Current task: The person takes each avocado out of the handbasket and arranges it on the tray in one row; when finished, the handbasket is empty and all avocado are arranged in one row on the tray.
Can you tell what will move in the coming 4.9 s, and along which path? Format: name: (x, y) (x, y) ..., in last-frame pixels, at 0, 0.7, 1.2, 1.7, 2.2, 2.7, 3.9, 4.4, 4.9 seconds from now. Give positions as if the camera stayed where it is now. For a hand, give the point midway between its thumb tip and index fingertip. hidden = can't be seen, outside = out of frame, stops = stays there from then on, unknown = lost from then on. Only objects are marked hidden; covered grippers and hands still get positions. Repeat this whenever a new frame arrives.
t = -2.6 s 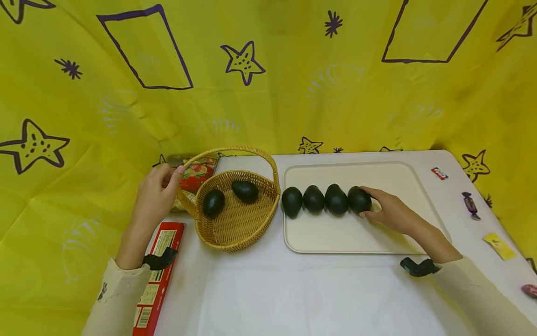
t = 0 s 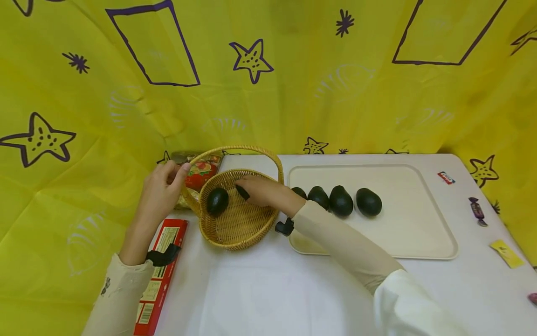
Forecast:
dark green avocado: (244, 191) (248, 192) (246, 192) (241, 193) (243, 204) (283, 209) (395, 197) (387, 198) (388, 198)
right hand: (244, 192) (254, 196) (252, 198) (244, 195) (247, 204) (291, 211) (401, 196) (393, 199) (395, 199)

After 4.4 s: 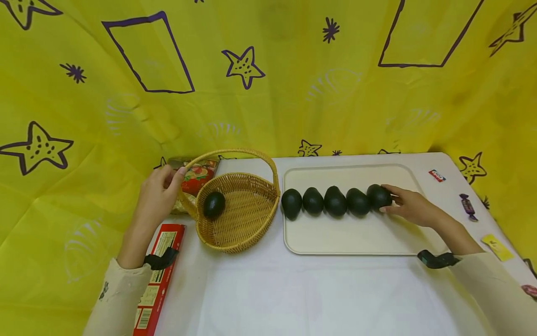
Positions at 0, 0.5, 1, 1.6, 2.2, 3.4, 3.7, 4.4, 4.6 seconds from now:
dark green avocado: (379, 197) (380, 197) (387, 200) (396, 200) (401, 202) (382, 201) stops
right hand: (385, 198) (387, 198) (390, 196) (398, 199) (409, 202) (389, 202) (381, 196) (265, 205) (239, 204)

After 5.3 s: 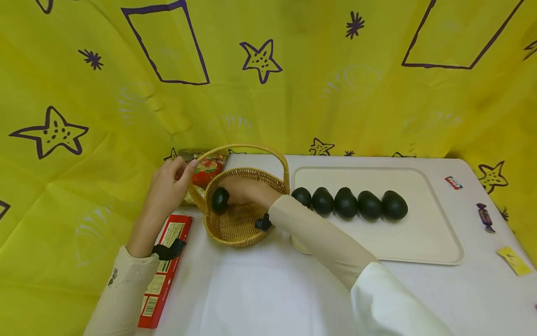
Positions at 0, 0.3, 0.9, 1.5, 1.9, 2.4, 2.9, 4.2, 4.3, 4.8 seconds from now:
dark green avocado: (220, 200) (220, 199) (223, 203) (227, 205) (228, 204) (231, 205) (230, 203) (346, 202) (365, 199) (426, 199)
right hand: (227, 200) (226, 194) (228, 200) (224, 200) (235, 210) (238, 210) (234, 209) (353, 204) (372, 200) (433, 199)

